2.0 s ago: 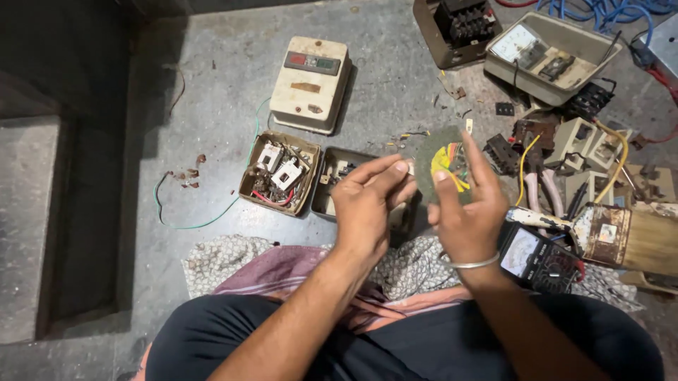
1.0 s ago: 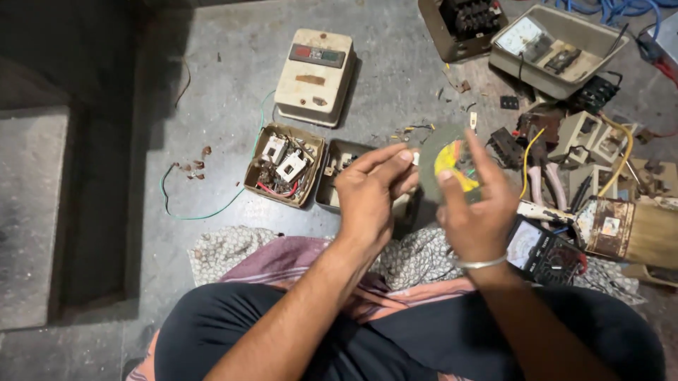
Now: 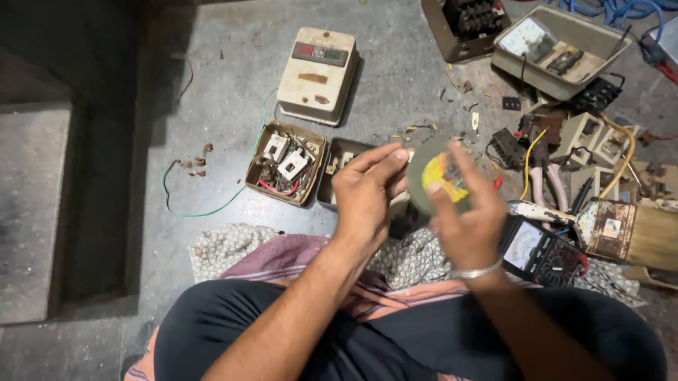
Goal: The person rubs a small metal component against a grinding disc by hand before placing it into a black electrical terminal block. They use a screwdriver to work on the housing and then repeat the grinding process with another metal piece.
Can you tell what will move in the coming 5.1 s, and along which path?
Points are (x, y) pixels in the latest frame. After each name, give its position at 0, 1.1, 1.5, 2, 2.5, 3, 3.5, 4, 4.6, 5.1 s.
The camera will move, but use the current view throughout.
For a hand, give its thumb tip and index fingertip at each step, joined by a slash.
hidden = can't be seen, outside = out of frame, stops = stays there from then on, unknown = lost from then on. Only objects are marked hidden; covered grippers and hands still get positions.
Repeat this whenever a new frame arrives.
green grinding disc with yellow label: (445, 176) (440, 187) (444, 185) (459, 167) (462, 174) (462, 170) (505, 148) (479, 174) (438, 189) (477, 178)
small metal contact strip: (409, 155) (411, 152) (414, 150) (418, 152) (418, 157) (419, 153) (375, 133) (399, 162) (410, 167) (409, 160)
left hand: (400, 156)/(401, 147) (403, 154)/(403, 144) (401, 152)/(401, 143) (403, 155)/(403, 145) (406, 157)/(406, 147) (406, 153)/(407, 143) (365, 130)/(366, 119) (389, 161)/(389, 149) (405, 169)/(407, 161) (399, 159)/(400, 151)
right hand: (436, 187)/(452, 149) (426, 197)/(438, 156) (436, 193)/(449, 151) (445, 183)/(455, 141) (454, 188)/(467, 146) (457, 178)/(464, 136) (496, 165)/(519, 126) (460, 181)/(477, 176) (454, 202)/(438, 185) (476, 169)/(497, 139)

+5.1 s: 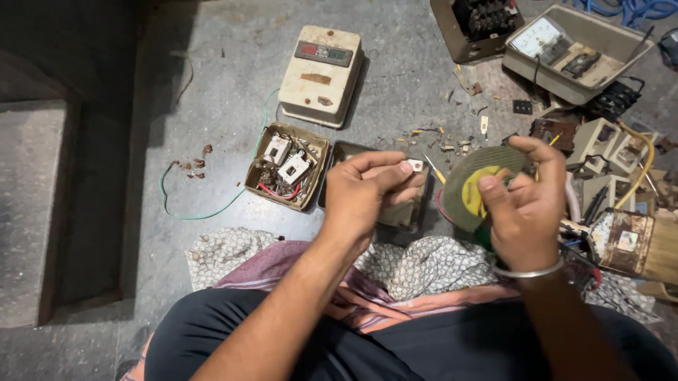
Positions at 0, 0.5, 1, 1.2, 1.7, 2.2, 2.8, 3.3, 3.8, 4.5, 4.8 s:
green grinding disc with yellow label: (486, 187) (455, 194) (451, 198) (460, 187) (459, 195) (464, 195) (460, 194) (459, 191) (466, 196) (495, 193) (485, 188)
small metal contact strip: (414, 165) (422, 169) (419, 162) (429, 165) (425, 169) (426, 173) (428, 172) (429, 167) (431, 176) (429, 175) (436, 175)
left hand: (404, 165)/(405, 155) (415, 170)/(416, 160) (415, 168)/(417, 155) (418, 169)/(419, 157) (415, 169)/(418, 158) (416, 171)/(418, 159) (420, 174)/(422, 162) stops
right hand: (486, 177)/(510, 146) (464, 173)/(470, 143) (462, 175)/(467, 146) (470, 171)/(477, 141) (470, 172)/(479, 141) (475, 175)/(484, 144) (473, 177)/(481, 147) (467, 175)/(471, 146) (468, 184)/(475, 156) (509, 168)/(537, 133) (506, 173)/(502, 155)

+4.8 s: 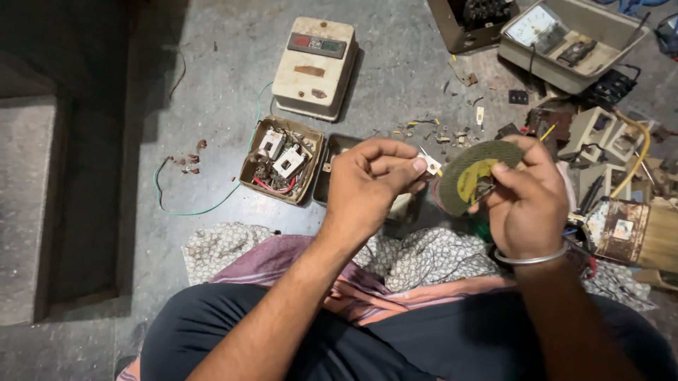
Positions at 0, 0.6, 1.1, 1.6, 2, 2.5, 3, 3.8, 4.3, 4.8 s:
green grinding disc with yellow label: (480, 178) (463, 230) (453, 215) (471, 177) (466, 179) (466, 182) (468, 180) (475, 179) (473, 189) (498, 179)
small metal contact strip: (430, 165) (431, 186) (438, 168) (429, 173) (425, 171) (427, 183) (429, 180) (434, 185) (432, 191) (430, 173)
left hand: (418, 163)/(417, 154) (426, 178)/(433, 167) (426, 172)/(431, 180) (426, 175)/(426, 172) (421, 174)/(419, 172) (425, 183)/(416, 178) (424, 183)/(418, 185) (425, 187)/(420, 189) (427, 193)/(423, 199) (418, 171)/(421, 185)
right hand: (501, 163)/(497, 144) (447, 176)/(437, 184) (458, 167)/(454, 163) (453, 169)/(483, 123) (445, 171)/(474, 123) (444, 176)/(465, 125) (452, 169)/(483, 119) (454, 172)/(487, 120) (453, 178)/(483, 127) (501, 158)/(509, 129)

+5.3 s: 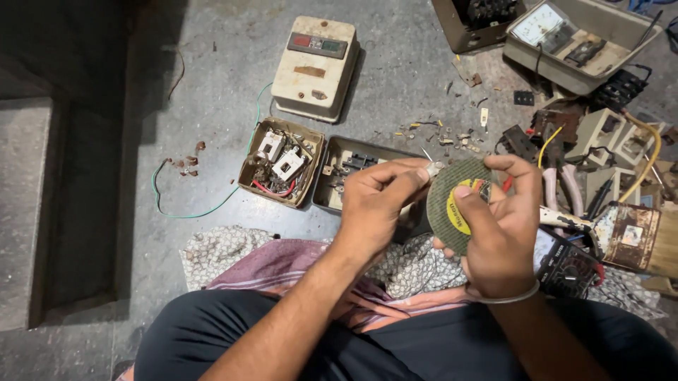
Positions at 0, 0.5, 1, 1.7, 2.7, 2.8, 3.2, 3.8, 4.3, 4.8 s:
green grinding disc with yellow label: (466, 205) (459, 205) (467, 198) (454, 210) (481, 185) (479, 195) (485, 194) (488, 196) (466, 201) (475, 204)
small metal contact strip: (433, 169) (432, 168) (430, 171) (431, 170) (438, 184) (436, 184) (442, 190) (431, 178) (427, 179) (426, 171)
left hand: (419, 174)/(430, 175) (419, 175)/(430, 173) (419, 176)/(428, 178) (418, 176)/(429, 175) (430, 191)/(435, 193) (429, 192)/(435, 193) (438, 198)/(434, 197) (419, 185)/(425, 190) (416, 183)/(426, 185) (417, 174)/(428, 176)
right hand: (462, 188)/(488, 156) (453, 192)/(475, 150) (459, 184)/(480, 148) (446, 194)/(467, 151) (478, 175)/(511, 134) (474, 183)/(505, 141) (478, 183)/(511, 144) (486, 185)/(507, 141) (460, 188)/(488, 147) (470, 190)/(494, 148)

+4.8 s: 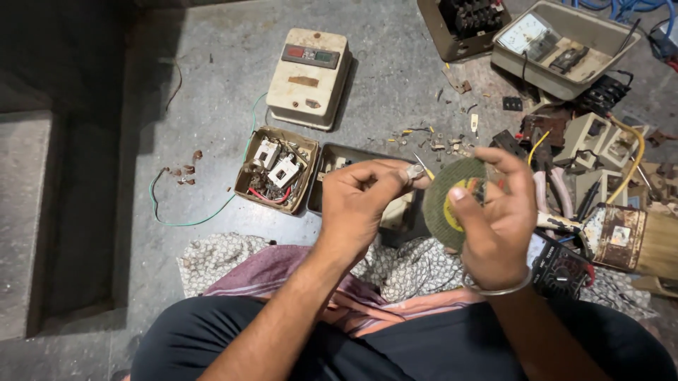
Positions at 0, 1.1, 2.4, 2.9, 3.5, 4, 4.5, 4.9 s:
green grinding disc with yellow label: (461, 203) (466, 189) (502, 179) (454, 229) (412, 236) (399, 239) (391, 234) (392, 239)
small metal contact strip: (413, 173) (424, 191) (410, 171) (411, 190) (376, 195) (367, 199) (360, 196) (366, 196)
left hand: (404, 176)/(415, 177) (414, 195)/(418, 204) (397, 174)/(408, 181) (396, 193)/(402, 201) (336, 174)/(325, 162) (342, 202)/(319, 164) (342, 202)/(317, 171) (341, 192)/(321, 164)
right hand: (456, 190)/(477, 149) (462, 175)/(486, 136) (514, 166)/(526, 139) (429, 185)/(416, 180) (387, 198)/(384, 198) (377, 202)/(373, 202) (370, 196)/(372, 199) (373, 199)/(374, 202)

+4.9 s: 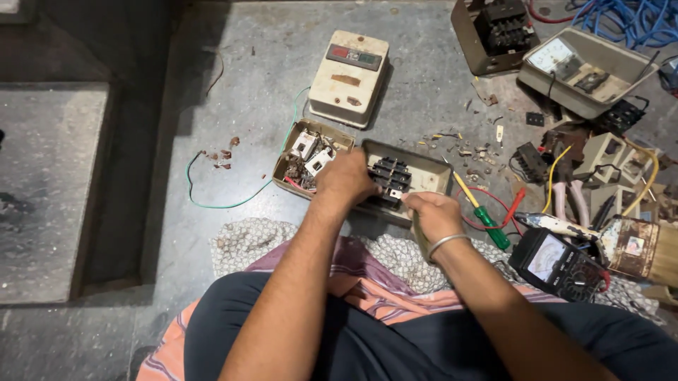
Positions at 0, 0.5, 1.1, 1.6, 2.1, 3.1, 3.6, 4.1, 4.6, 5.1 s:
green grinding disc with yellow label: (421, 237) (448, 222) (446, 220) (448, 222) (422, 228) (449, 253) (451, 254) (451, 256) (424, 223) (420, 222)
small metal contact strip: (397, 195) (415, 183) (414, 168) (413, 180) (394, 180) (375, 189) stops
left hand: (379, 188)/(360, 161) (406, 190)/(404, 188) (412, 172)/(409, 172) (405, 177)/(401, 184) (385, 178)/(381, 183) (374, 187)/(358, 180) (374, 187)/(362, 187) (375, 189)/(364, 191) (373, 186)/(364, 185) (373, 186)/(369, 185)
right hand: (404, 198)/(404, 202) (423, 183)/(419, 182) (423, 172)/(418, 171) (422, 181)/(417, 182) (404, 179)/(400, 185) (422, 210)/(421, 209) (422, 209)/(422, 209) (421, 209)/(421, 209) (406, 220)/(405, 202) (403, 219)/(403, 206)

